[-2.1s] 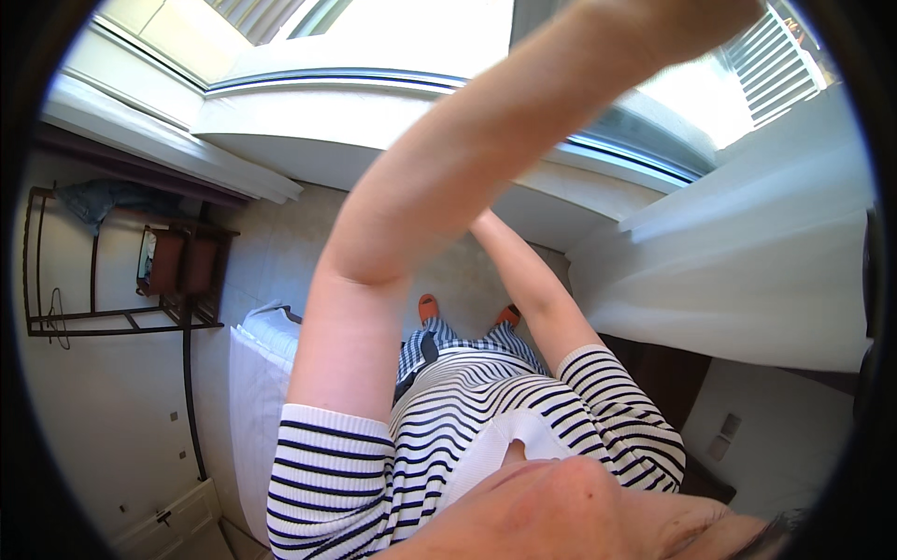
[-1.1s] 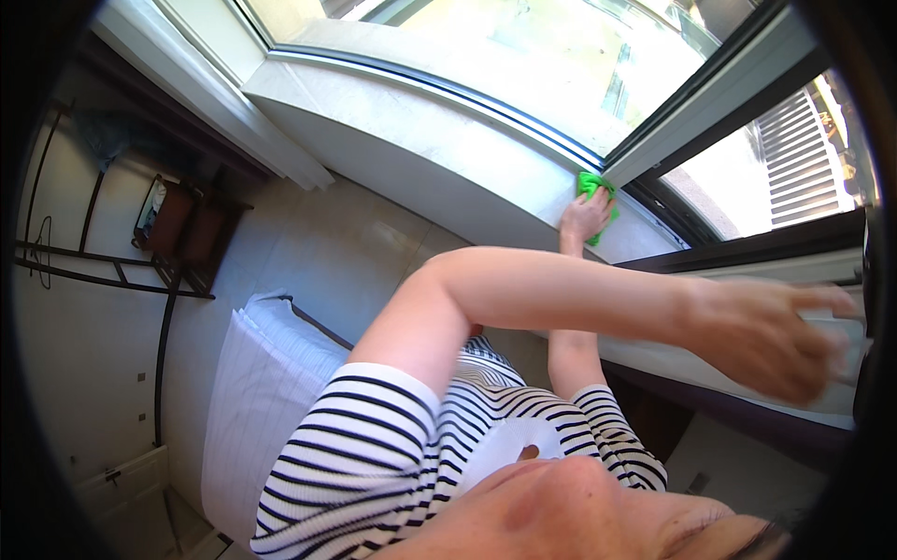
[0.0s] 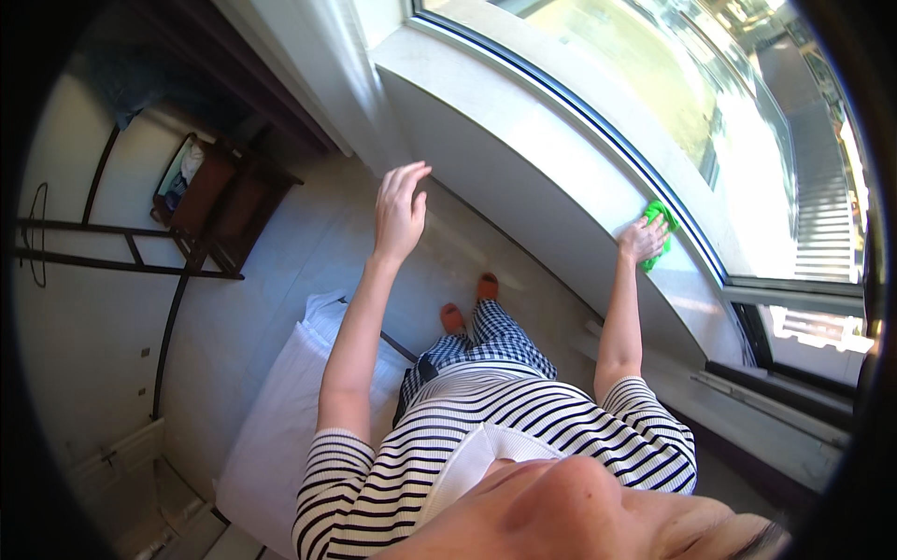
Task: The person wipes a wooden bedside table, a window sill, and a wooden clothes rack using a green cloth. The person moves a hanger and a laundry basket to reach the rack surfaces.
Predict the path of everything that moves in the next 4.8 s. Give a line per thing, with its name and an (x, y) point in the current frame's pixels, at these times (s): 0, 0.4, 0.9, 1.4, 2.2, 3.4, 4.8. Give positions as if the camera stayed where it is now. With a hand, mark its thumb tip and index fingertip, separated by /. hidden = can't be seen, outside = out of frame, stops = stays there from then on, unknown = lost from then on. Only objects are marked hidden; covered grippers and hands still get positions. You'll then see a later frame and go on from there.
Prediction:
green cloth: (657, 224) (494, 95) (403, 71) (407, 79) (403, 77) (600, 152) (703, 284)
white sheer curtain: (329, 77) (314, 38) (270, 49) (270, 41) (273, 39) (294, 8) (294, 8)
left hand: (422, 192)/(429, 168) (380, 83)/(392, 57) (307, 84)/(303, 55) (312, 70)/(324, 47) (292, 94)/(302, 69) (417, 133)/(435, 110) (545, 217)/(569, 197)
right hand: (641, 209)/(656, 207) (468, 98)/(484, 79) (408, 84)/(395, 82) (411, 89)/(391, 84) (406, 82)/(395, 74) (596, 143)/(596, 133) (707, 278)/(708, 269)

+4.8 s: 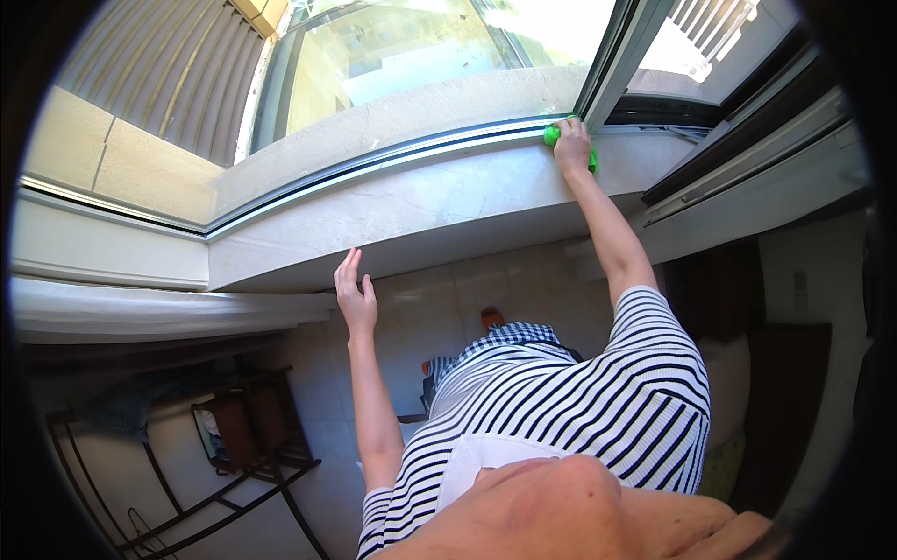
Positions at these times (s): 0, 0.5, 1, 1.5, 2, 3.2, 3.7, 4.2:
green cloth: (565, 141) (644, 13) (615, 72) (582, 143) (465, 207) (302, 354) (266, 389) (251, 430)
left hand: (364, 276)/(358, 250) (411, 237)/(414, 208) (403, 251)/(404, 223) (421, 246)/(421, 218) (425, 257)/(412, 229) (284, 384)/(282, 374) (265, 436)/(262, 422) (246, 455)/(247, 427)
right hand: (562, 134)/(555, 126) (659, 3)/outside (622, 80)/(611, 59) (591, 136)/(581, 114) (478, 187)/(458, 174) (315, 326)/(314, 329) (266, 345)/(251, 361) (239, 414)/(247, 427)

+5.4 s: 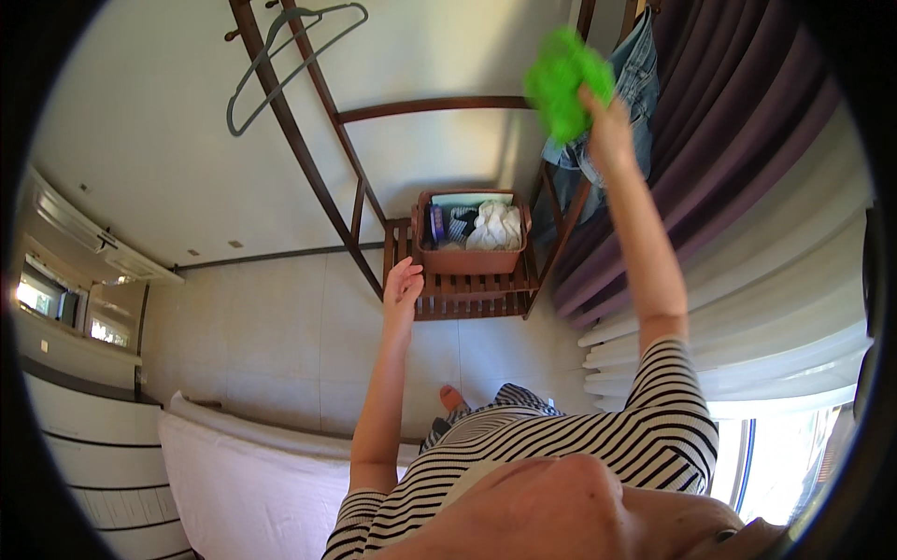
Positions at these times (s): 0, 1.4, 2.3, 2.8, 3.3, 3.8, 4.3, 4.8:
green cloth: (568, 84) outside outside (398, 86) (298, 188) (200, 137) (256, 15) (231, 18)
grey clothes hanger: (292, 56) (258, 31) (220, 74) (257, 47) (247, 51) stops
left hand: (420, 279)/(411, 257) (233, 72)/(247, 42) (207, 109)/(224, 83) (255, 60)/(269, 41) (263, 210)/(277, 203) (186, 148)/(190, 138) (252, 14)/(254, 10) (245, 38)/(242, 14)
right hand: (582, 89)/(576, 78) outside outside (409, 81)/(412, 74) (312, 183)/(307, 180) (311, 166)/(308, 143) (289, 129)/(302, 102) (301, 128)/(304, 97)

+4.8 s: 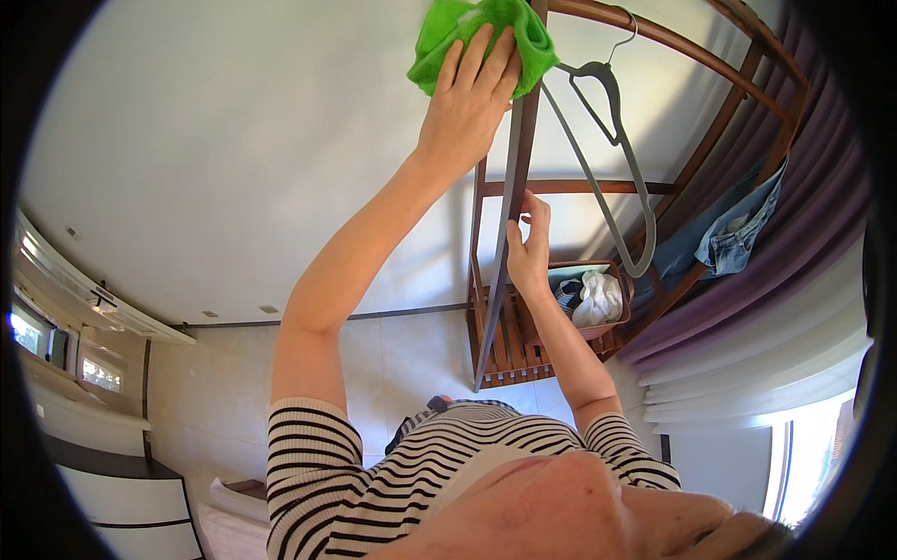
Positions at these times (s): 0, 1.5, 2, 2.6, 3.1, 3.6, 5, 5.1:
green cloth: (479, 42) (482, 21) (451, 13) (548, 12) (525, 28) outside (504, 56) (497, 77)
left hand: (495, 86)/(515, 50) outside/(474, 8) outside (556, 18)/outside (520, 5)/outside outside (511, 63)/(488, 40) (512, 94)/(485, 67)
right hand: (511, 224)/(524, 188) (509, 229)/(523, 203) (510, 229)/(524, 204) (506, 226)/(516, 202) (507, 227)/(520, 203) (508, 231)/(518, 212) (513, 237)/(524, 220) (513, 239)/(523, 222)

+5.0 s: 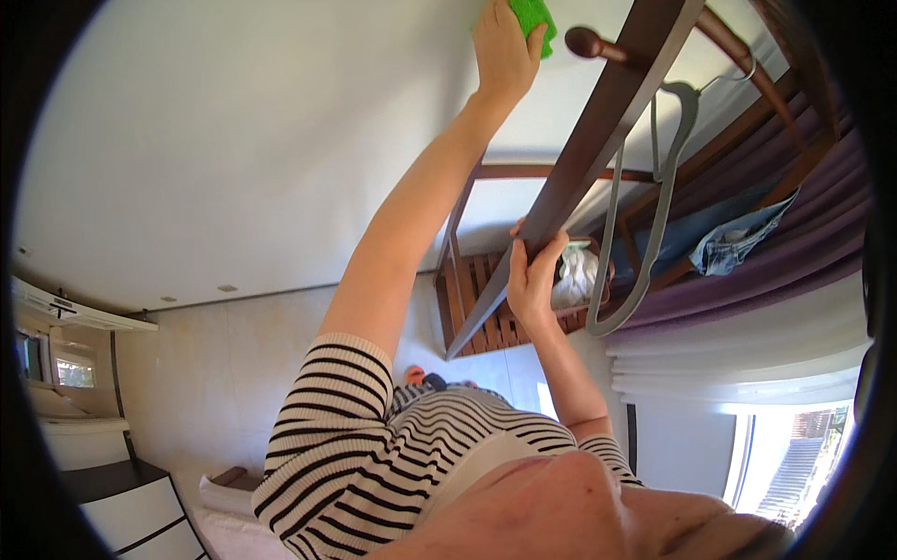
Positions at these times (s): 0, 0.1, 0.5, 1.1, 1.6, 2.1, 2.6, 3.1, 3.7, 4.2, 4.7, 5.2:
green cloth: (530, 22) (514, 44) (475, 177) (452, 166) (531, 185) (470, 302) (522, 336) (530, 161) (591, 163) (646, 166) (662, 161) (678, 157)
left hand: (537, 32)/outside (528, 66)/(501, 30) (481, 187)/(465, 159) (425, 162)/(450, 148) (551, 191)/(520, 155) (476, 302)/(459, 285) (492, 326)/(512, 315) (502, 295)/(467, 283) (472, 270)/(445, 267) (455, 265)/(427, 266) (449, 267)/(423, 265) (447, 274)/(421, 270)
right hand: (521, 242)/(536, 225) (520, 244)/(534, 227) (527, 244)/(544, 225) (528, 255)/(539, 220) (557, 316)/(552, 299) (565, 346)/(564, 332) (522, 371)/(528, 331) (520, 187)/(522, 161) (582, 175)/(576, 155) (647, 174)/(648, 163) (745, 88)/(757, 98) (670, 144)/(678, 153)

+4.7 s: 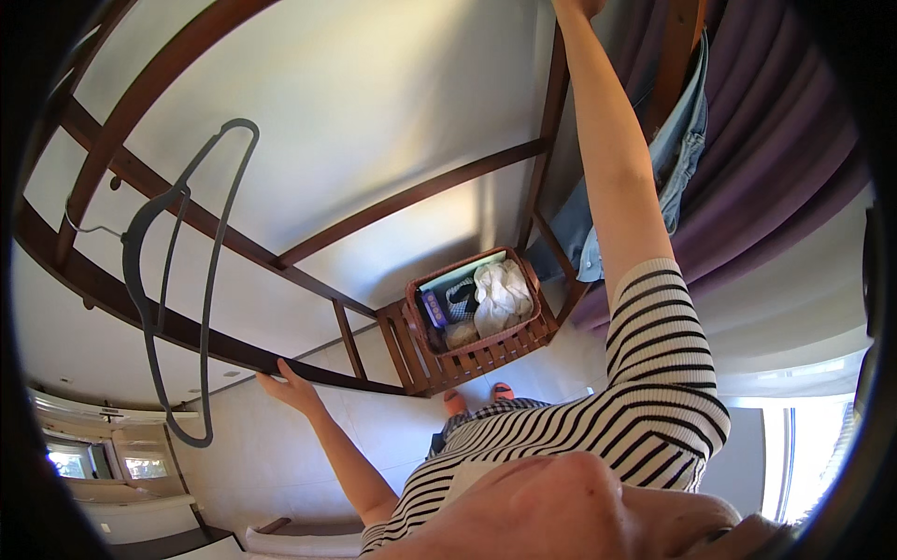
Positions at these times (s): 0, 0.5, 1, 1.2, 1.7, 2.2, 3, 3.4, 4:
green cloth: (541, 124) (560, 107) (584, 78) outside outside outside (693, 24) (761, 68) (688, 122)
blue jeans: (673, 168) (673, 168) (673, 168) (673, 168) (673, 168) (673, 168) (673, 168) (673, 168) (709, 200)
left hand: (276, 359)/(263, 360) (277, 365)/(263, 365) (398, 287)/(352, 259) (443, 13)/outside outside outside outside (542, 127)/(532, 66) (709, 302)/(725, 265)
right hand: outside (539, 98)/(560, 101) (557, 76)/(571, 74) outside outside outside unknown

